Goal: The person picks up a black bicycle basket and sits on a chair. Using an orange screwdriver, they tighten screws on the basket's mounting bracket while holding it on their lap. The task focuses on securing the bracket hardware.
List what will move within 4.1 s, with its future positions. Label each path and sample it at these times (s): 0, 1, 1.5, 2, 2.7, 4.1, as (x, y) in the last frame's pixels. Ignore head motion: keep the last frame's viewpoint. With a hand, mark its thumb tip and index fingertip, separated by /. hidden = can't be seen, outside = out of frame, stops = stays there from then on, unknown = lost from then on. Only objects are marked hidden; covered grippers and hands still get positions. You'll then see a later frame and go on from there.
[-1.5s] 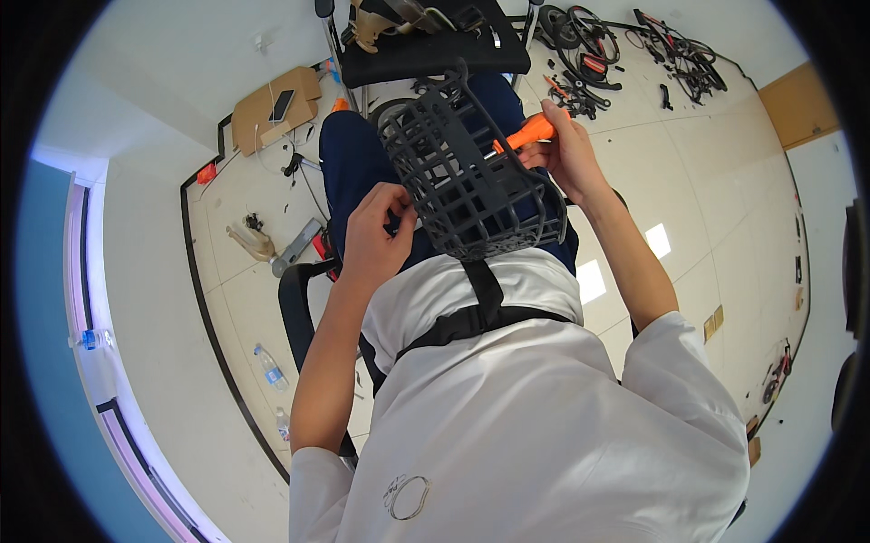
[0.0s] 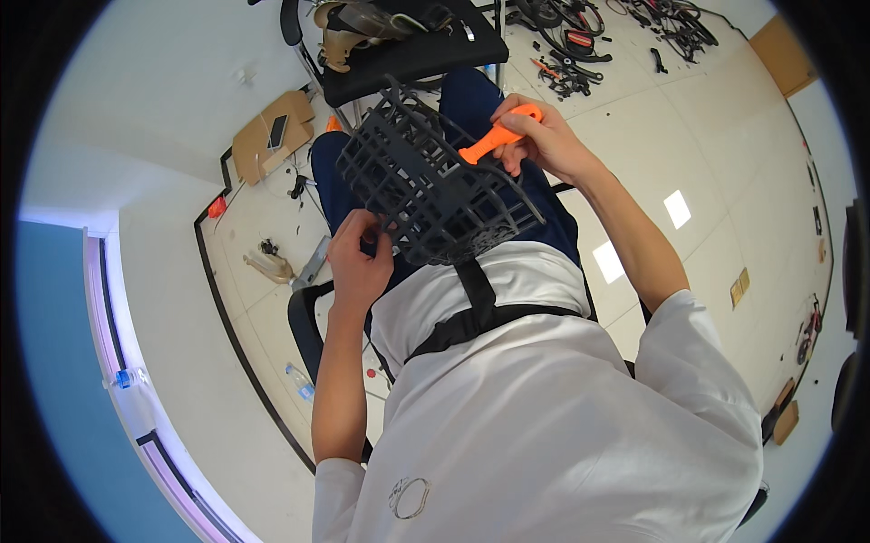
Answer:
black bicycle basket with metal bracket: (435, 176) (443, 187) (430, 201) (436, 195) (436, 189) (446, 173)
orange-handled screwdriver: (489, 141) (502, 134) (491, 153) (487, 159) (488, 166) (489, 152)
left hand: (381, 233)/(381, 225) (375, 225)/(389, 209) (360, 235)/(381, 212) (365, 243)/(384, 211) (371, 246)/(385, 214) (395, 210)/(400, 201)
right hand: (502, 117)/(498, 128) (523, 112)/(513, 116) (502, 139)/(500, 137) (498, 148)/(498, 145) (497, 163)/(504, 158) (504, 123)/(510, 141)

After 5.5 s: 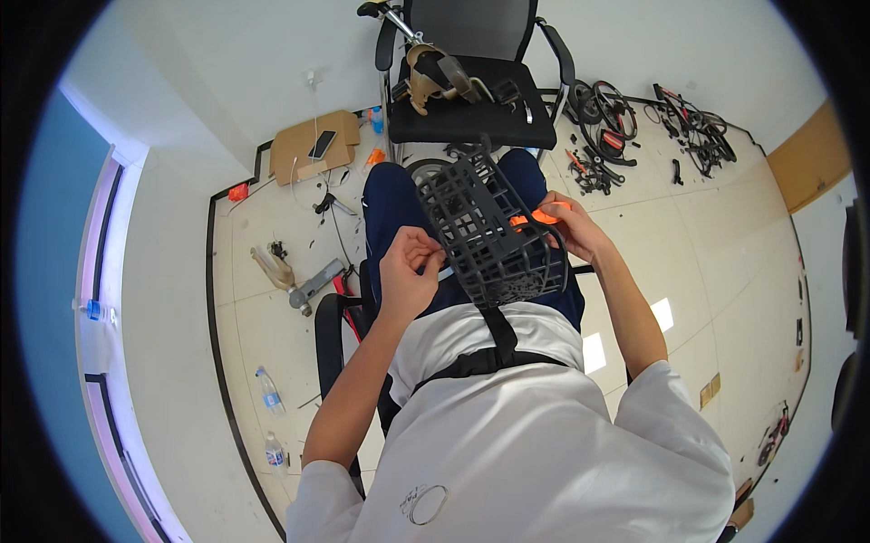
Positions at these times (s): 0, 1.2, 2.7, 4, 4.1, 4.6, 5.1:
left hand: (440, 254)/(432, 244) (440, 257)/(434, 244) (437, 245)/(441, 240) (448, 259)/(449, 254) (447, 257)/(449, 252) stops
right hand: (546, 206)/(545, 213) (560, 184)/(550, 199) (552, 195)/(547, 202) (563, 192)/(556, 209) (559, 192)/(554, 213) (554, 190)/(553, 217) (551, 192)/(556, 224)

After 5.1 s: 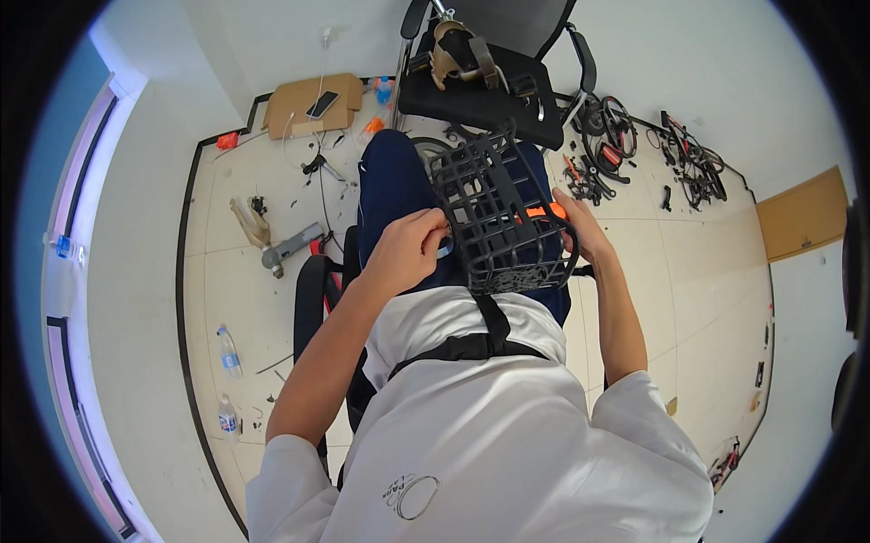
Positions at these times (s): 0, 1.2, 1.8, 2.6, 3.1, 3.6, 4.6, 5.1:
black bicycle basket with metal bracket: (499, 214) (502, 214) (499, 213) (497, 218) (495, 218) (497, 218) (506, 211) (481, 196)
orange-handled screwdriver: (537, 212) (541, 209) (540, 211) (536, 199) (535, 200) (537, 204) (542, 191) (545, 193)
left hand: (442, 233)/(443, 230) (443, 243)/(445, 237) (448, 245)/(441, 246) (448, 245)/(444, 244) (445, 246)/(444, 243) (446, 244)/(445, 242) (455, 242)/(452, 234) (454, 264)/(448, 257)
right hand: (558, 190)/(557, 222) (560, 200)/(555, 197) (562, 190)/(552, 199) (563, 187)/(554, 185) (558, 177)/(554, 186) (558, 179)/(551, 195) (566, 169)/(565, 188) (569, 168)/(569, 189)

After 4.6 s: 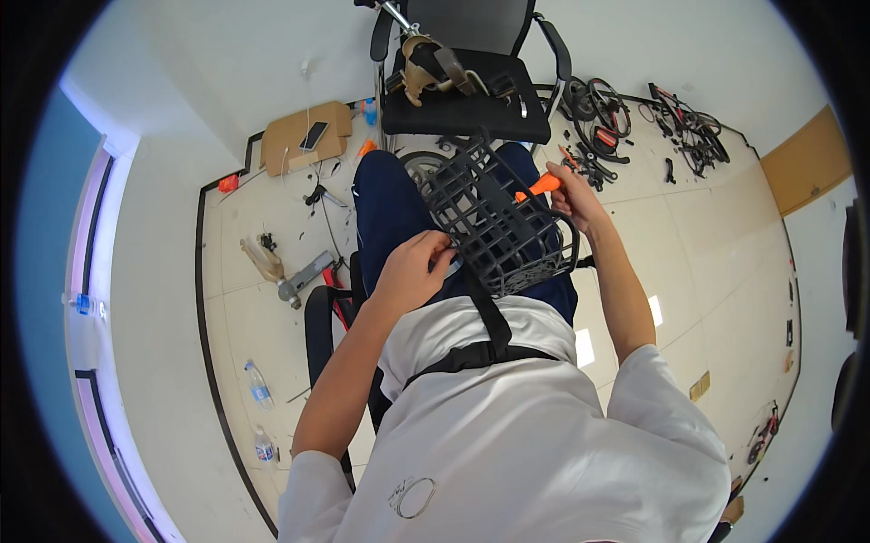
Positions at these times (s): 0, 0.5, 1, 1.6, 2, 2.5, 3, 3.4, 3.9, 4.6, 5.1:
black bicycle basket with metal bracket: (496, 217) (472, 205) (453, 174) (451, 191) (449, 194) (457, 197) (457, 189) (452, 192) (451, 190) (448, 191) (468, 186)
orange-handled screwdriver: (533, 190) (536, 191) (555, 154) (505, 159) (500, 168) (508, 179) (508, 176) (503, 176) (500, 173) (518, 215) (488, 297)
left hand: (451, 255)/(447, 247) (456, 275)/(449, 269) (441, 248)/(435, 251) (404, 308)/(404, 292) (421, 304)/(414, 301) (427, 303)/(422, 303) (438, 278)/(435, 277) (434, 284)/(431, 283) (433, 278)/(433, 274) (377, 189)/(411, 199) (332, 177)/(405, 166)
right hand: (552, 164)/(555, 183) (555, 162)/(559, 183) (585, 146)/(575, 165) (530, 142)/(518, 155) (533, 153)/(521, 167) (541, 161)/(527, 174) (540, 162)/(524, 163) (536, 157)/(520, 164) (539, 155)/(524, 162) (529, 216)/(532, 208) (479, 330)/(505, 285)

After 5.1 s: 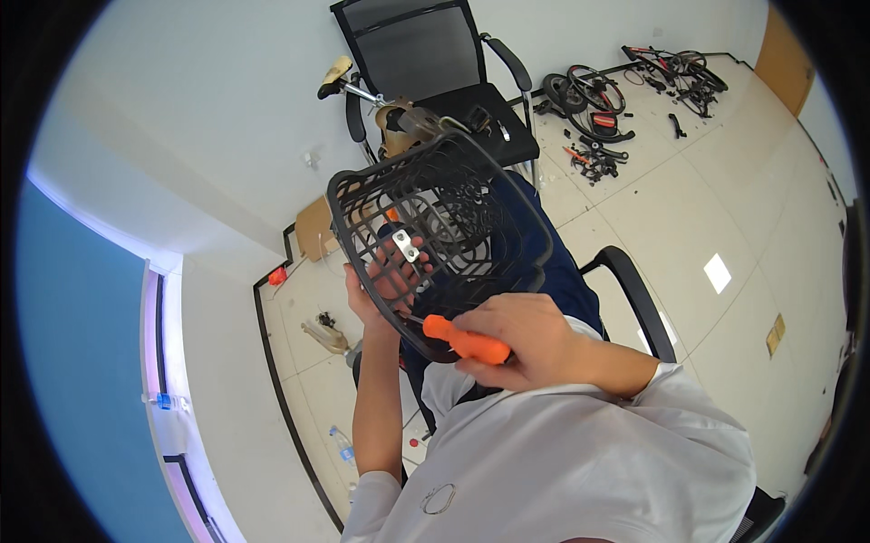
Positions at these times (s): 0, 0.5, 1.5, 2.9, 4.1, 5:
black bicycle basket with metal bracket: (438, 244) (450, 283) (461, 283) (457, 288) (459, 280) (459, 280)
orange-handled screwdriver: (455, 337) (513, 211) (511, 229) (493, 239) (497, 245) (493, 250)
left hand: (341, 266)/(397, 237) (376, 279)/(416, 253) (391, 264)/(429, 265) (385, 265)/(422, 263) stops
right hand: (459, 363)/(462, 325) (523, 218)/(528, 191) (533, 229)/(527, 208) (510, 243)/(503, 222) (512, 254)/(508, 236) (521, 260)/(497, 249)

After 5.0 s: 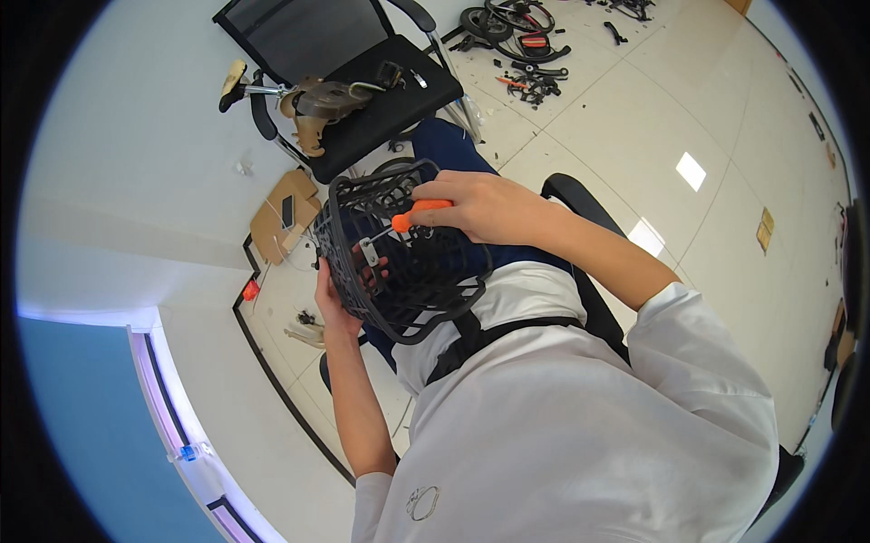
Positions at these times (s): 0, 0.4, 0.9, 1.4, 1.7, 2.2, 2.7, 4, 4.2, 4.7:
black bicycle basket with metal bracket: (401, 251) (403, 250) (403, 246) (401, 243) (396, 247) (400, 234) (391, 229) (404, 232) stops
orange-handled screwdriver: (413, 217) (423, 219) (415, 222) (408, 224) (406, 218) (414, 216) (442, 210) (425, 206) (423, 207) (418, 207)
left hand: (317, 258)/(358, 245) (319, 258)/(359, 245) (317, 256)/(361, 245) (318, 253)/(366, 244) (327, 260)/(371, 250) (341, 241)/(370, 236) (370, 254)/(342, 226) (349, 252)/(344, 233) (349, 250)/(351, 237) (347, 243)/(350, 241)
right hand: (449, 219)/(417, 215) (437, 230)/(435, 209) (422, 228)/(409, 208) (429, 230)/(419, 216) (420, 226)/(410, 205) (430, 222)/(423, 206) (440, 202)/(447, 216) (442, 209)/(432, 197) (441, 213)/(435, 202) (434, 209)/(422, 197)

